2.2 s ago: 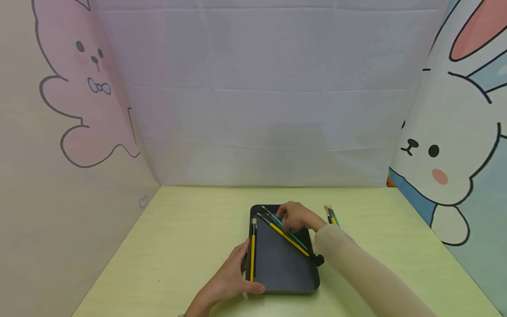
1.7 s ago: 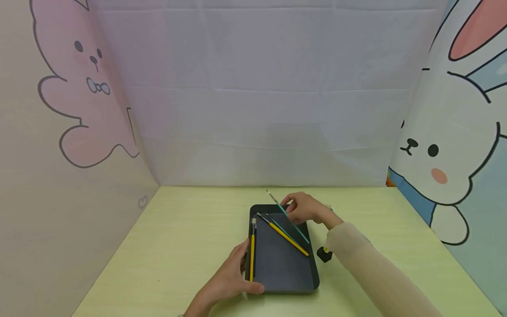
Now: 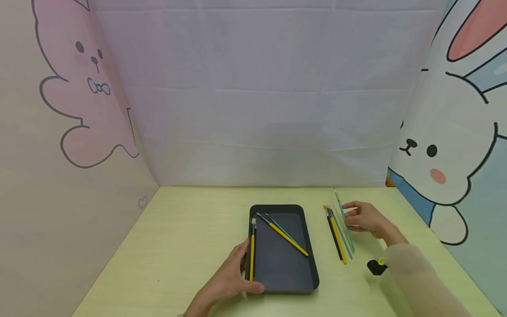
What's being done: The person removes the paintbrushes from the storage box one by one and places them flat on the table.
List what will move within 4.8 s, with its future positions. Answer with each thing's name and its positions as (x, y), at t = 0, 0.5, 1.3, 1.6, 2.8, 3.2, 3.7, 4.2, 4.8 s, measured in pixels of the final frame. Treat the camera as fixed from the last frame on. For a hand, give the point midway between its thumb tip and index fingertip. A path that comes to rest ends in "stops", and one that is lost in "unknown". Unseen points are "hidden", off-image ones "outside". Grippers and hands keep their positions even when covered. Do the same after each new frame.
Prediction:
thin teal paintbrush: (345, 219) (347, 227) (345, 231) (344, 232) stops
right hand: (343, 215) (345, 220) (342, 226) (342, 227) (311, 208) (294, 212) (281, 218) (277, 223) (279, 226)

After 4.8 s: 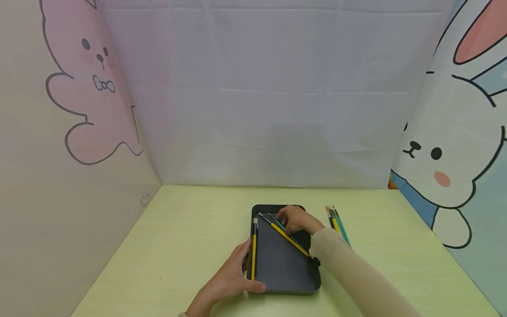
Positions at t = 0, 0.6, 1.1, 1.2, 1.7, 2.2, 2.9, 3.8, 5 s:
thin teal paintbrush: (288, 234) (289, 233) (290, 227) (291, 226) (299, 217) (317, 218) (334, 221) (347, 229) (348, 232)
right hand: (280, 226) (281, 226) (281, 218) (283, 216) (294, 210) (308, 206) (326, 207) (342, 217) (343, 223)

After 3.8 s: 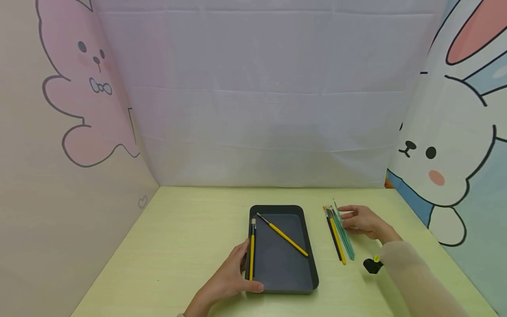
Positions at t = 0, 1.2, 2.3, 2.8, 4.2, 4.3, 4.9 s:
right hand: (339, 217) (340, 222) (308, 211) (287, 217) (277, 232) (278, 232) (279, 225)

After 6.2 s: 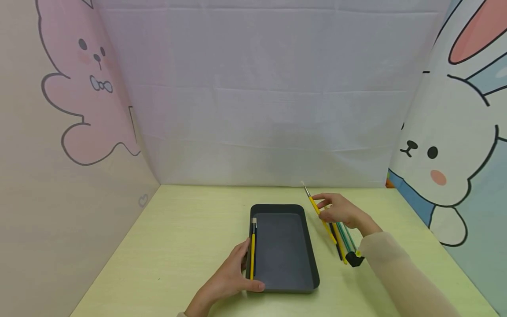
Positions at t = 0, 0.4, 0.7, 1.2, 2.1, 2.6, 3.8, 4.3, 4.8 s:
yellow paintbrush: (318, 212) (335, 214) (341, 216) (349, 222) (350, 230) stops
right hand: (314, 208) (330, 209) (337, 211) (346, 216) (346, 223) (345, 224) (299, 210) (280, 213) (266, 221)

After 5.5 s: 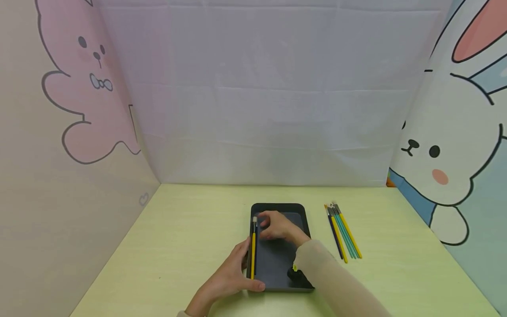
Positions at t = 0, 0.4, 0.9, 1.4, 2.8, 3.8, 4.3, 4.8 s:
thin dark navy paintbrush: (257, 247) (257, 247) (256, 247) (266, 248) (282, 239) (306, 222) (334, 220) (353, 223)
right hand: (257, 228) (255, 230) (255, 229) (258, 229) (274, 226) (300, 207) (329, 203) (349, 209)

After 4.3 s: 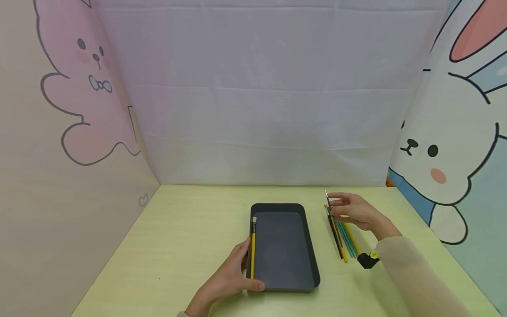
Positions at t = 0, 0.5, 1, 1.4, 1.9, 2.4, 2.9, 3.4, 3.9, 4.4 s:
thin dark navy paintbrush: (334, 220) (352, 223) (354, 228) (353, 232) stops
right hand: (328, 203) (349, 209) (350, 215) (347, 219) (346, 219) (325, 207) (292, 212) (271, 225) (259, 236) (257, 239)

